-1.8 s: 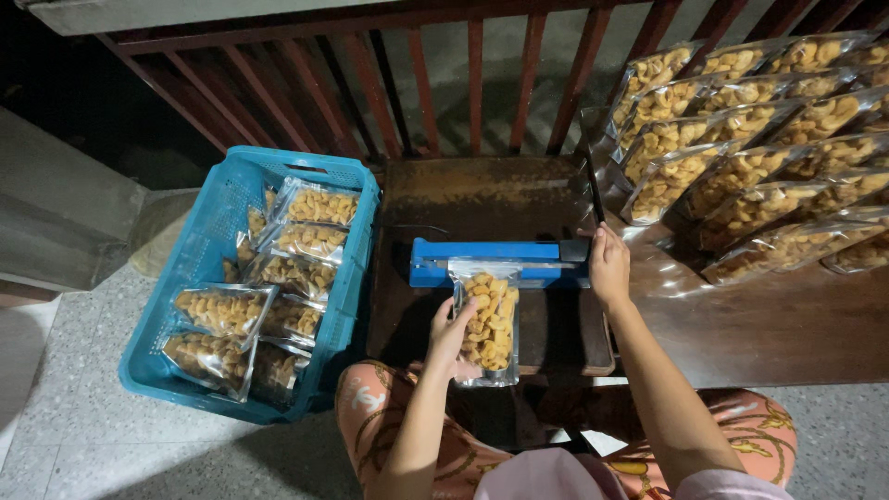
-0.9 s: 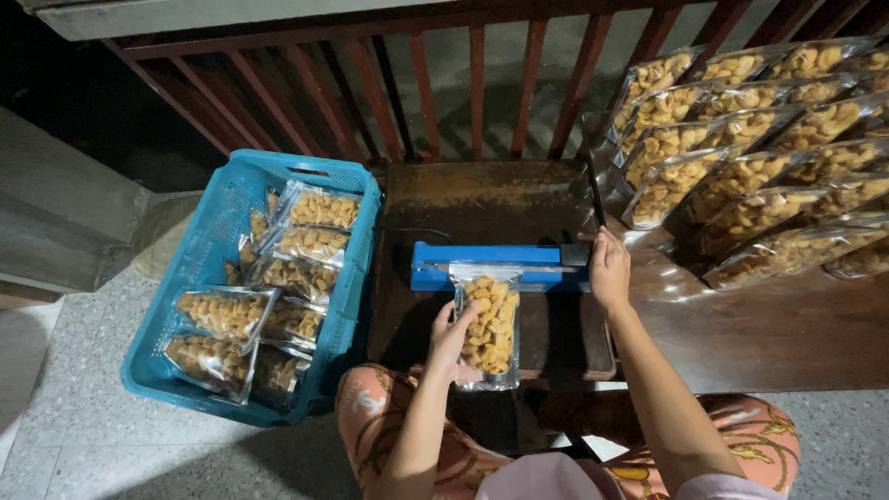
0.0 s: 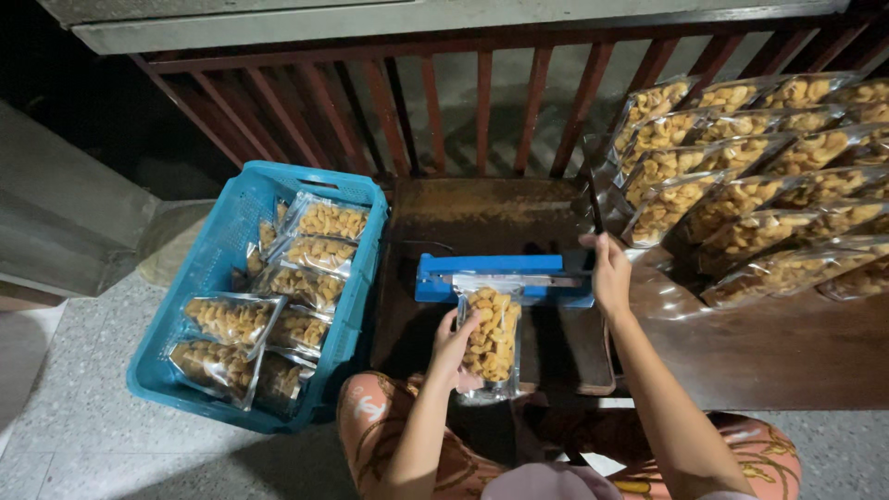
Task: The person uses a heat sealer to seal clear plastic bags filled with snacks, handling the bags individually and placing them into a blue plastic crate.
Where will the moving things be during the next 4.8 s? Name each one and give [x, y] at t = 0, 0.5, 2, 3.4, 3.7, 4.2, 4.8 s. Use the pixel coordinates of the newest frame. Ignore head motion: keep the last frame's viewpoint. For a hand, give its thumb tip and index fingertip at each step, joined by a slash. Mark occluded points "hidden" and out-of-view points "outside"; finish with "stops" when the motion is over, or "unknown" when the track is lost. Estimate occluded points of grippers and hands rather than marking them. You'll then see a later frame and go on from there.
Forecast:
clear snack pouch with silver back: [490, 336] [486, 334] [487, 337] [487, 337] [486, 339] [492, 338] [516, 348]
left hand: [479, 314]/[467, 308] [475, 313]/[464, 308] [476, 315]/[461, 310] [477, 315]/[461, 311] [476, 315]/[463, 310] [481, 323]/[467, 315] [511, 344]/[482, 316]
right hand: [603, 233]/[585, 239] [589, 210]/[585, 218] [594, 246]/[586, 252] [596, 245]/[582, 252] [595, 245]/[582, 248] [592, 289]/[601, 280] [537, 342]/[505, 340]

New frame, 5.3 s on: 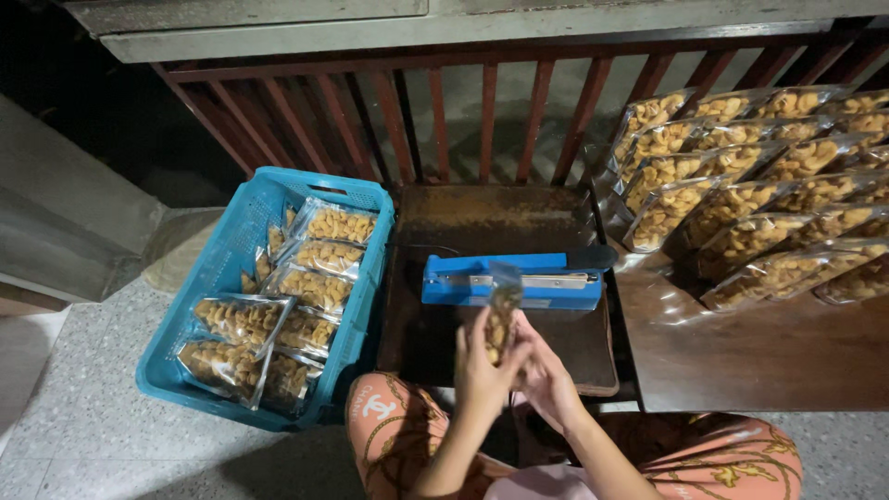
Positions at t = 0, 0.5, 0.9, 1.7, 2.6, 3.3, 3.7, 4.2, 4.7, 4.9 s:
clear snack pouch with silver back: [503, 322] [489, 343] stops
left hand: [526, 345]/[487, 309] [470, 339]/[474, 329] [474, 334]/[478, 335] [472, 322]/[476, 319] stops
right hand: [541, 338]/[517, 315] [519, 343]/[516, 320] [582, 291]/[586, 279] [597, 258]/[602, 251] stops

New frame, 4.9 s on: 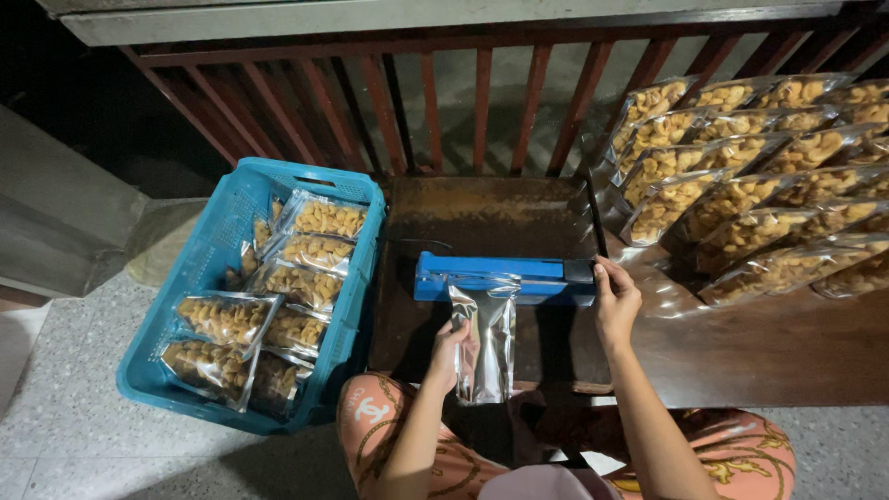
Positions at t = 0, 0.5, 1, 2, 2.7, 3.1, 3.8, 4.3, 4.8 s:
clear snack pouch with silver back: [485, 340] [491, 340] [496, 326] [299, 296] [247, 275] [238, 276] stops
clear snack pouch with silver back: [776, 274] [776, 274] [776, 274] [776, 274] [776, 274] [776, 274] [776, 274] [776, 274] [767, 255]
left hand: [468, 321]/[472, 322] [473, 329]/[478, 326] [470, 341]/[461, 326] [270, 315]/[251, 304] [231, 291]/[204, 283] [227, 269]/[200, 257] [677, 232]/[679, 217] [758, 253]/[754, 241] [735, 221]/[737, 216]
right hand: [597, 266]/[599, 258] [623, 268]/[626, 254] [525, 311]/[500, 313] [308, 284]/[302, 262] [251, 255]/[242, 244] [245, 226]/[242, 215] [770, 256]/[773, 241] [788, 282]/[798, 269] [794, 279]/[830, 252]

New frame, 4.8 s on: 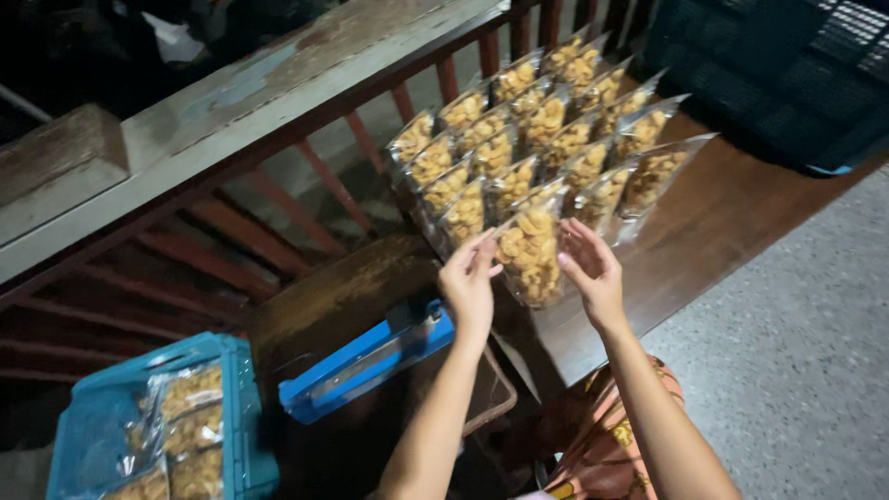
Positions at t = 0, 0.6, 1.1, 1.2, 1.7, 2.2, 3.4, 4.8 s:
clear snack pouch with silver back: [529, 254] [402, 372] [396, 426] [402, 429] [375, 438] stops
blue heat sealer: [369, 361] [369, 361] [369, 361] [369, 361] [349, 381] [358, 375] [362, 376] [365, 373]
left hand: [487, 243]/[492, 233] [356, 365]/[352, 351] [384, 449]/[377, 426] [388, 454]/[382, 432] [362, 452]/[364, 437] [352, 454]/[356, 440] stops
right hand: [562, 260]/[574, 223] [420, 364]/[419, 331] [413, 412]/[408, 394] [416, 412]/[412, 397] [417, 315]/[423, 294] [420, 310]/[422, 300] [429, 317]/[428, 312] [433, 315]/[432, 308]

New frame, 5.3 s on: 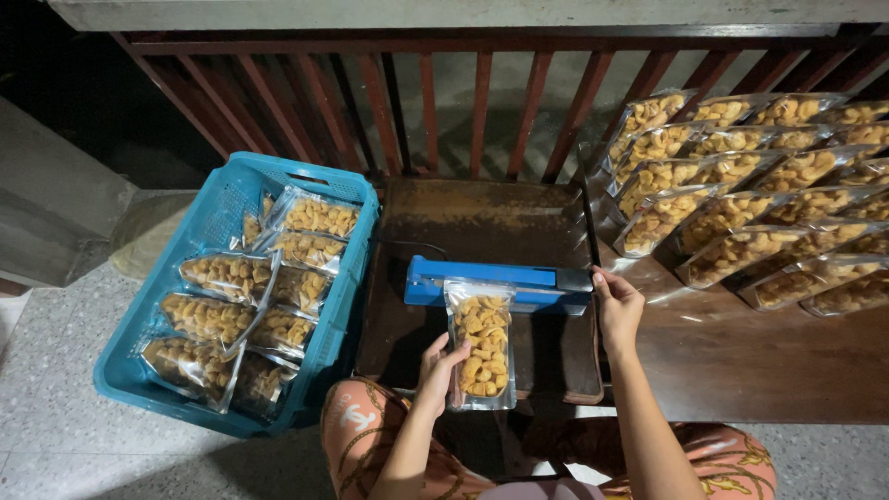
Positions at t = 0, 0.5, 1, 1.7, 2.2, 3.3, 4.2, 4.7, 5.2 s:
right hand: [598, 275]/[595, 268] [598, 274]/[597, 268] [603, 249]/[604, 243] [603, 258]/[605, 251] [600, 266]/[601, 260] stops

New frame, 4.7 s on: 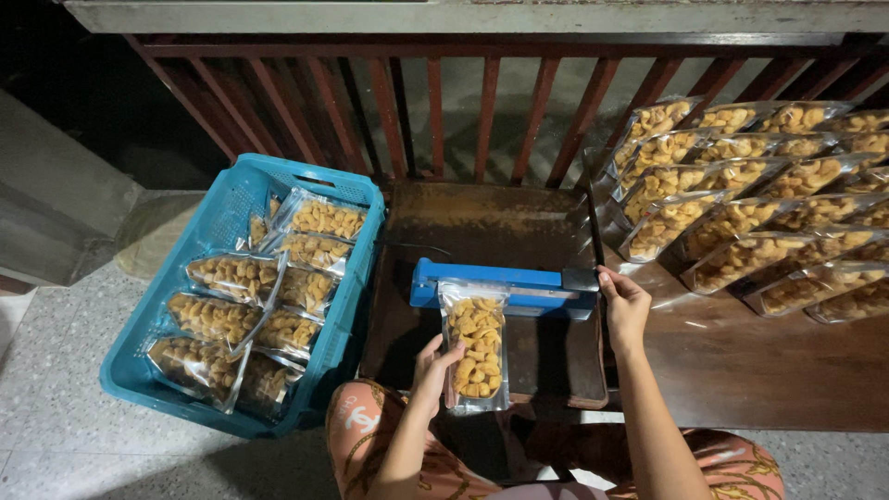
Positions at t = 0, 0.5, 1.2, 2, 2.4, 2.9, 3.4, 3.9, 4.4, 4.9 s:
clear snack pouch with silver back: [475, 346] [477, 349] [516, 361] [496, 355] [489, 354] [476, 347] stops
left hand: [462, 344]/[454, 335] [463, 346]/[457, 335] [501, 367]/[486, 335] [493, 361]/[484, 347] [482, 349]/[476, 340] [466, 346]/[465, 336] [463, 346]/[456, 332] [464, 346]/[460, 336] stops
right hand: [602, 275]/[601, 268] [603, 273]/[603, 267] [539, 360]/[506, 354] [509, 396]/[509, 359] [594, 292]/[606, 274] [607, 274]/[612, 267] [604, 277]/[610, 271] [601, 282]/[607, 275] stops

